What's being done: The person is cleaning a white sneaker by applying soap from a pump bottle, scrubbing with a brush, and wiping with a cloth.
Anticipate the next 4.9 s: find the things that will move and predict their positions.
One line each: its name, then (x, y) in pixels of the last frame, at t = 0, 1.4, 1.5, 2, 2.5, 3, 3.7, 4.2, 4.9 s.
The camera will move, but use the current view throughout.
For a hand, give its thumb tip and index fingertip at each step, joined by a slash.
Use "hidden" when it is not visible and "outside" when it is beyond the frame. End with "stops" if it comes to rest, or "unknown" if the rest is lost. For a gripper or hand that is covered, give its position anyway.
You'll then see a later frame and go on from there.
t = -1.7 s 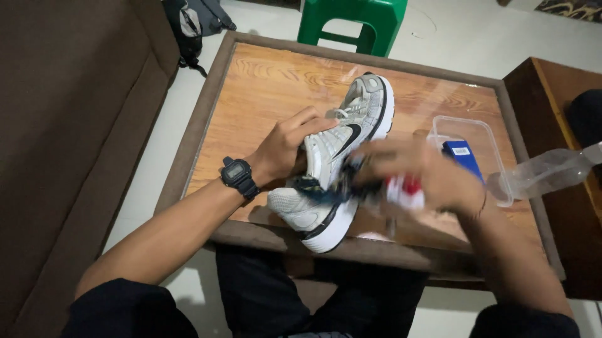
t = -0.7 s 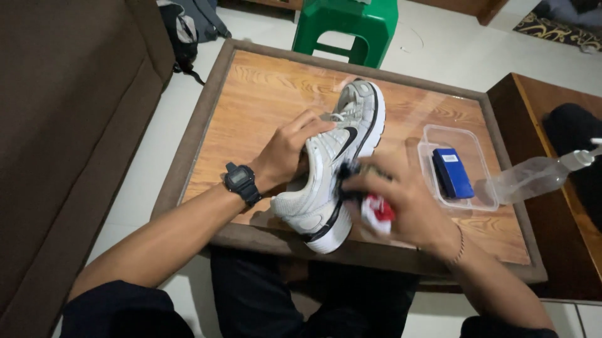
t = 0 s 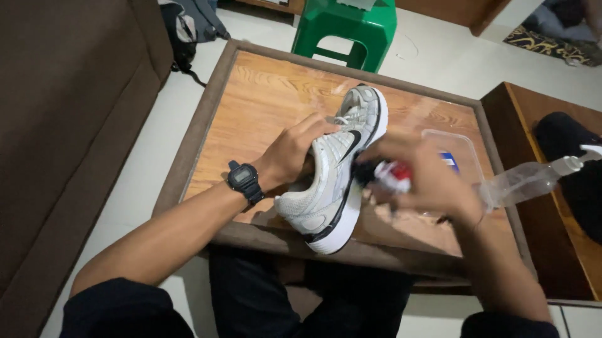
red, white and black patterned cloth: (384, 177) (417, 154) (399, 137) (380, 256) (385, 143) (413, 169) (436, 136) (391, 113) (408, 117)
blue scrub brush: (449, 163) (449, 163) (449, 163) (449, 163) (449, 163) (449, 163) (449, 163) (449, 163) (463, 171)
right hand: (382, 196)/(361, 164) (388, 169)/(389, 135) (383, 153)/(382, 125) (388, 282)/(350, 253) (375, 161)/(375, 128) (387, 183)/(382, 154) (401, 157)/(407, 125) (374, 123)/(377, 91) (436, 176)/(440, 158)

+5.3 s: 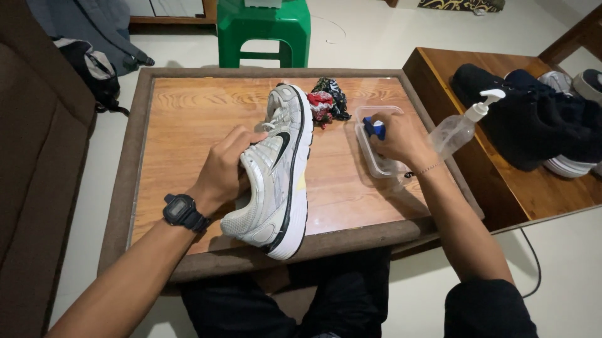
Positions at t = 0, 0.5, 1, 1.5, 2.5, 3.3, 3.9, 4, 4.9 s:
blue scrub brush: (376, 133) (380, 132) (316, 192) (329, 203) (303, 189) (325, 163) (310, 151) (307, 188) (396, 108)
left hand: (267, 156)/(269, 135) (266, 155)/(268, 136) (265, 157)/(265, 133) (273, 166)/(269, 147) (266, 171)/(270, 145) (267, 168)/(275, 146) (266, 176)/(275, 141) (266, 178)/(273, 145) (270, 180)/(275, 144)
right hand: (375, 139)/(372, 123) (375, 142)/(371, 126) (332, 220)/(304, 199) (323, 218)/(299, 217) (311, 215)/(299, 200) (305, 191)/(301, 183) (312, 165)/(306, 156) (312, 215)/(303, 205) (349, 141)/(337, 128)

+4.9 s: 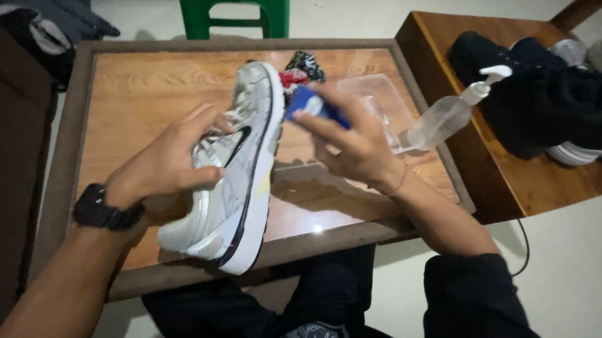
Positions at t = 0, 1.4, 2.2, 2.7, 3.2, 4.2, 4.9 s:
white sneaker with black swoosh: (232, 167) (238, 157) (244, 150) stops
blue scrub brush: (318, 109) (381, 78) (433, 65) (437, 64) (419, 64) (348, 157) (352, 160)
clear plastic container: (378, 113) (378, 113) (376, 133) (365, 186) (365, 193) (380, 168) (378, 163)
left hand: (221, 179)/(228, 135) (255, 137)/(244, 125) (375, 172)/(377, 160) (356, 182)/(353, 179) (372, 235)/(366, 230) (408, 209)/(409, 220) (378, 213)/(378, 217)
right hand: (315, 129)/(296, 116) (370, 97)/(374, 69) (415, 70)/(435, 42) (422, 69)/(443, 39) (401, 75)/(418, 44) (350, 173)/(351, 149) (360, 177)/(346, 160)

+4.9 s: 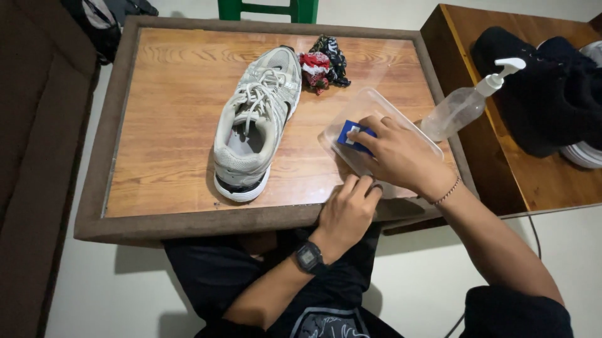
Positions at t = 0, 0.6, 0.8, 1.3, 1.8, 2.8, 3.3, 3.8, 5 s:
blue scrub brush: (357, 137) (361, 123) (355, 129) (367, 140) (375, 142) (369, 135) (381, 142) (362, 130) (387, 126)
clear plastic container: (383, 143) (387, 142) (390, 142) (379, 142) (394, 149) (395, 146) (393, 146) (383, 140) (386, 117)
left hand: (376, 189)/(376, 193) (382, 187)/(377, 192) (386, 187)/(377, 192) (383, 192)/(384, 187) (383, 195)/(372, 200) (390, 192)/(372, 198) (388, 184)/(379, 194) (396, 182)/(385, 192) (393, 152)/(388, 160)
right hand: (364, 154)/(352, 137) (366, 143)/(352, 123) (360, 148)/(348, 126) (381, 152)/(366, 143) (390, 152)/(369, 138) (383, 142)/(367, 141) (388, 145)/(400, 143) (360, 147)/(349, 130) (371, 122)/(367, 104)

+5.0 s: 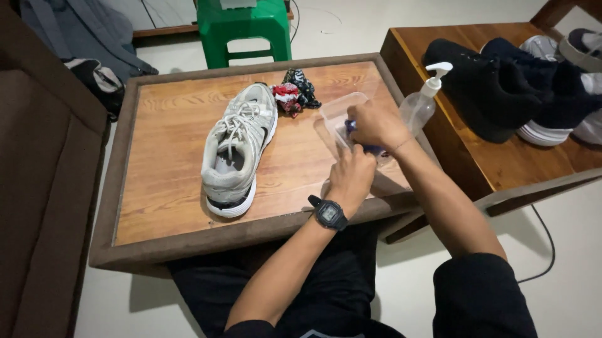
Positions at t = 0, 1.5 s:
blue scrub brush: (360, 136) (291, 156)
left hand: (367, 157)/(363, 164) (213, 164)/(196, 186)
right hand: (346, 134)/(340, 120) (295, 170)/(275, 162)

